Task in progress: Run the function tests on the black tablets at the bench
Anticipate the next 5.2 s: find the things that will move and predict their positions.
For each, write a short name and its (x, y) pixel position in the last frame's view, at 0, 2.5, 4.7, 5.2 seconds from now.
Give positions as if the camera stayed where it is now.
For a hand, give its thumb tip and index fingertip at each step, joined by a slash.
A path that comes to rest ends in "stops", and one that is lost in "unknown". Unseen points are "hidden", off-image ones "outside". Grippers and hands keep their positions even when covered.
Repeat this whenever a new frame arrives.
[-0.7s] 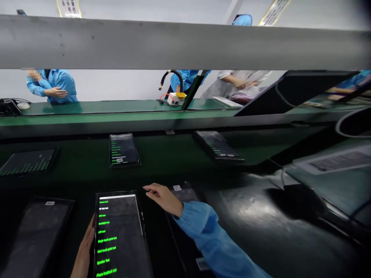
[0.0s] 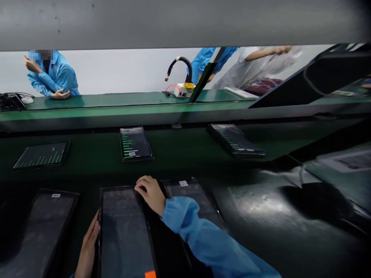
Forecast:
black tablet with protective film: (126, 234) (128, 244) (126, 242) (125, 241)
left hand: (97, 219)/(98, 211) (99, 217)/(97, 205) (136, 265)/(143, 241) (134, 231)/(143, 218)
right hand: (136, 189)/(137, 194) (192, 258)/outside unknown

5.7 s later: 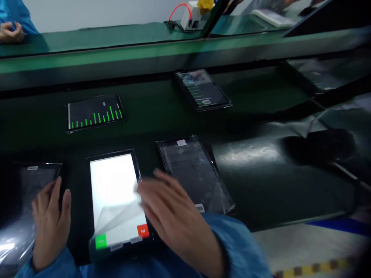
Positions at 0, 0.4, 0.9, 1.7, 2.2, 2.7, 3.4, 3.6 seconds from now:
black tablet with protective film: (117, 202) (116, 203) (118, 199) (194, 78) (256, 49) stops
black tablet with protective film: (95, 112) (95, 112) (95, 112) (115, 104) (108, 118) (102, 131) (99, 209) (100, 209)
black tablet with protective film: (193, 176) (193, 176) (193, 176) (193, 176) (195, 180) (185, 174) (190, 182) (190, 182)
left hand: (68, 192)/(58, 177) (67, 228)/(73, 211) (94, 215)/(97, 195) (93, 113)/(104, 116) unknown
right hand: (150, 201)/(133, 198) (105, 263)/(100, 256) unknown

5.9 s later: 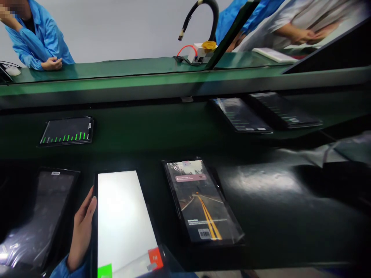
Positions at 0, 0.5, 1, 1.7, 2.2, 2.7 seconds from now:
black tablet with protective film: (125, 224) (125, 223) (123, 213) (152, 115) (164, 116) (164, 116)
black tablet with protective film: (200, 201) (200, 201) (200, 201) (190, 198) (159, 203) (133, 212)
left hand: (94, 196)/(92, 189) (95, 196)/(93, 189) (95, 186)/(91, 181) (137, 106)/(131, 105) (132, 186)/(129, 180) unknown

